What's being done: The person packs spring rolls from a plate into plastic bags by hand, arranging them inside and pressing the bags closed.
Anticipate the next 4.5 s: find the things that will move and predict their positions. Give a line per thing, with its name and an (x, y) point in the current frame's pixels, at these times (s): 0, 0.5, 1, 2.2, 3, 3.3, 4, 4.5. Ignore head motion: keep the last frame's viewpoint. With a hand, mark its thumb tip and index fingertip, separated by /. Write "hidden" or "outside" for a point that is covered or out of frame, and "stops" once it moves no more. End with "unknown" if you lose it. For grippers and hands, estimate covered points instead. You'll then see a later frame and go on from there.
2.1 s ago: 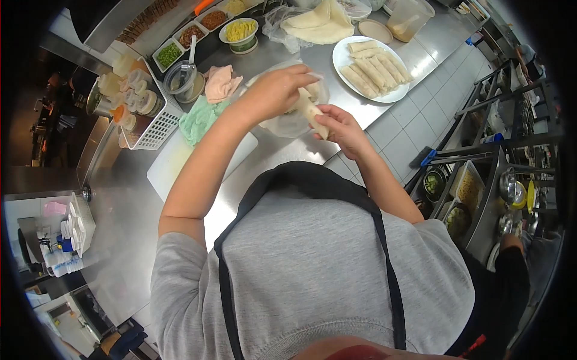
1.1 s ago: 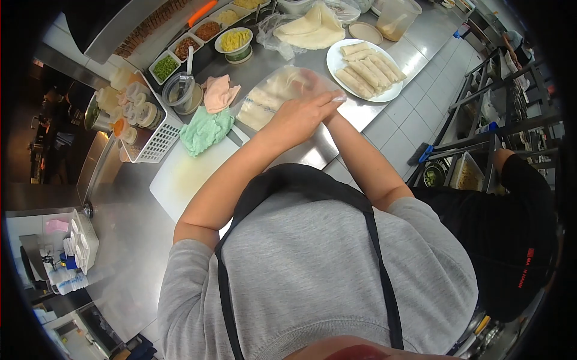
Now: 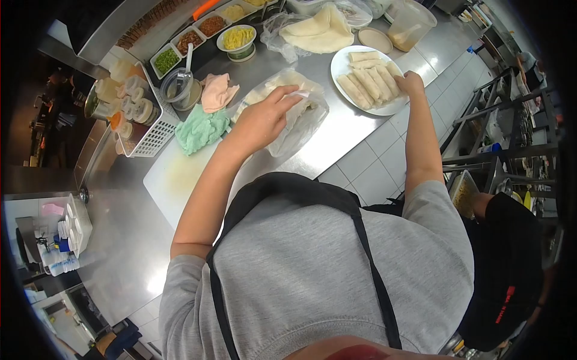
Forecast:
spring roll: (397, 75) (372, 106) (297, 104) (294, 92) (296, 86) stops
left hand: (280, 118)/(299, 99) (296, 108)/(318, 88) (326, 145)/(346, 127) (325, 147)/(350, 133) (309, 162)/(337, 143) (298, 157)/(324, 134) (299, 153)/(323, 130) (294, 145)/(312, 117)
right hand: (394, 78)/(404, 77) (380, 114)/(378, 112) (309, 118)/(308, 110) (299, 93)/(305, 82) (394, 77)/(397, 75) (387, 87)/(395, 83) (384, 85)/(395, 85) (395, 84)/(405, 74)

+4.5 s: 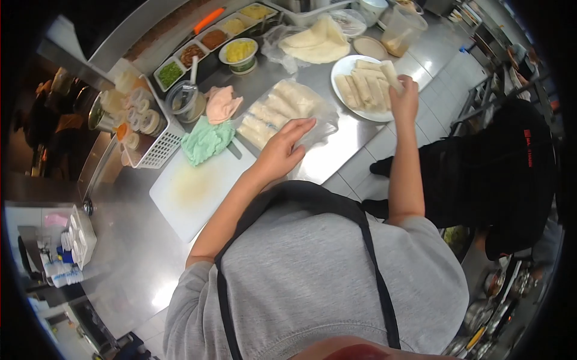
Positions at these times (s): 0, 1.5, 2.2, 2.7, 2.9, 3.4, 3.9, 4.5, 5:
clear plastic bag: (287, 114) (268, 127) (271, 126) (282, 122) (282, 118) (282, 121) (287, 121) (297, 115) (296, 114)
spring roll: (392, 76) (274, 115) (275, 113) (292, 124) (293, 121) (287, 121) hidden hidden hidden
spring roll: hidden hidden hidden (383, 96) (383, 96) (383, 96) (383, 96) (388, 94) (399, 83)
left hand: (300, 151)/(316, 123) (315, 151)/(314, 142) (314, 156)/(309, 146) (319, 161)/(315, 156) (319, 151)/(314, 147) (322, 158)/(319, 153) (321, 159)/(319, 153) (317, 152)/(327, 148) (294, 120)/(307, 107)
right hand: (392, 89)/(400, 78) (305, 137)/(303, 121) (306, 130)/(305, 117) (318, 135)/(315, 121) (317, 129)/(315, 115) (297, 124)/(298, 108) (281, 115)/(279, 101) (390, 96)/(399, 97) (398, 90)/(405, 88)

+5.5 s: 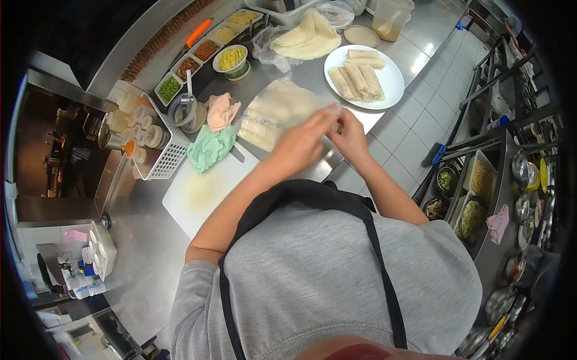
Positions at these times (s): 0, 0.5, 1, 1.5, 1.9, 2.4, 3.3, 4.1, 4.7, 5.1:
spring roll: (321, 115) (294, 108) (292, 103) hidden hidden hidden hidden hidden hidden hidden
left hand: (312, 141)/(339, 110) (323, 142)/(341, 115) (314, 137)/(330, 106) (325, 140)/(344, 116) (316, 136)/(335, 107) (276, 121)/(286, 89) (285, 157)/(286, 134) (321, 144)/(315, 129) (309, 164)/(311, 150) (291, 151)/(299, 139)
right hand: (322, 127)/(329, 118) (299, 119)/(301, 107) (301, 110)/(303, 103) (291, 111)/(291, 97) (280, 111)/(280, 91) (358, 79)/(377, 74) (353, 67)/(364, 68) (358, 73)/(375, 65) (384, 78)/(392, 75) (385, 70)/(391, 64)

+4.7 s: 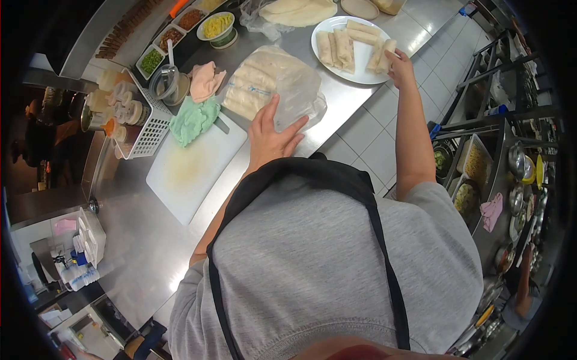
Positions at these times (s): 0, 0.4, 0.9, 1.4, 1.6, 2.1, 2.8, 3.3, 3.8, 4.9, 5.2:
pair of spring rolls: (380, 56) (383, 46) (372, 43) (346, 64) (300, 90) (311, 105) (314, 113) (314, 115) (299, 102) (298, 105) (298, 98)
left hand: (299, 136)/(302, 120) (279, 121)/(288, 108) (268, 118)/(271, 103) (266, 113)/(267, 81) (274, 115)/(266, 73) (283, 129)/(266, 85) (292, 136)/(283, 84) (296, 147)/(303, 94) (300, 148)/(306, 99) (302, 134)/(288, 89) (317, 127)/(321, 110)
right hand: (383, 49)/(391, 48) (385, 41)/(391, 36) (356, 46)/(384, 48) (351, 84)/(340, 62) (299, 106)/(289, 79) (326, 125)/(317, 96) (337, 130)/(331, 99) (332, 129)/(331, 103) (317, 117)/(319, 95) (311, 103)/(302, 88) (320, 97)/(310, 85)

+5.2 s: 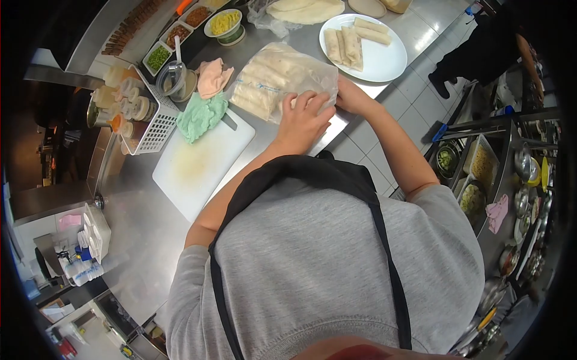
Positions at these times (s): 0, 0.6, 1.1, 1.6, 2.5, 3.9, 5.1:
clear plastic bag: (284, 81) (296, 84) (303, 86) (300, 84) (303, 82) stops
spring roll: (351, 44) (351, 44) (349, 41) (344, 85) (320, 100) hidden hidden
spring roll: hidden hidden hidden (358, 48) (358, 48) (349, 87) (362, 92)
left hand: (326, 124)/(330, 107) (318, 103)/(308, 89) (298, 99)/(315, 82) (284, 102)/(304, 69) (297, 107)/(312, 67) (328, 108)/(351, 68) (330, 113)/(350, 73)
right hand: (328, 94)/(319, 82) (356, 100)/(355, 96) (339, 45)/(357, 35) (359, 98)/(343, 80) (349, 47)/(361, 38) (333, 90)/(335, 67) (358, 105)/(353, 88)

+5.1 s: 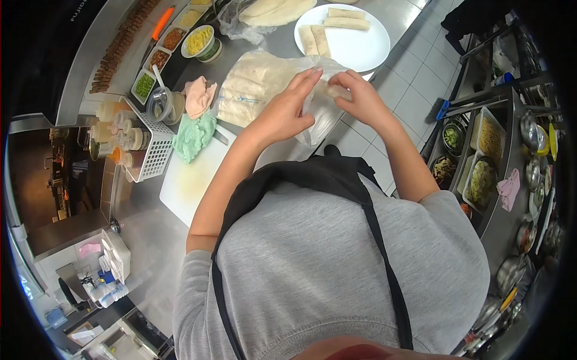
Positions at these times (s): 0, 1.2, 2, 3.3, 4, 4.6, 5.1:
spring roll: (334, 91) (330, 82) (330, 82) (330, 82) (330, 82) (329, 88) (340, 79)
spring roll: (346, 23) (344, 22) (346, 30) (303, 93) (302, 91) (307, 90) hidden
left hand: (308, 117)/(322, 71) (283, 105)/(293, 68) (290, 100)/(301, 62) (276, 98)/(289, 80) (267, 96)/(279, 82) (279, 95)/(294, 80) (305, 104)/(298, 88)
right hand: (340, 101)/(332, 85) (352, 30)/(353, 16) (354, 42)/(357, 34) (296, 108)/(285, 89) (301, 114)/(287, 96) (325, 100)/(327, 84) (331, 90)/(338, 73)

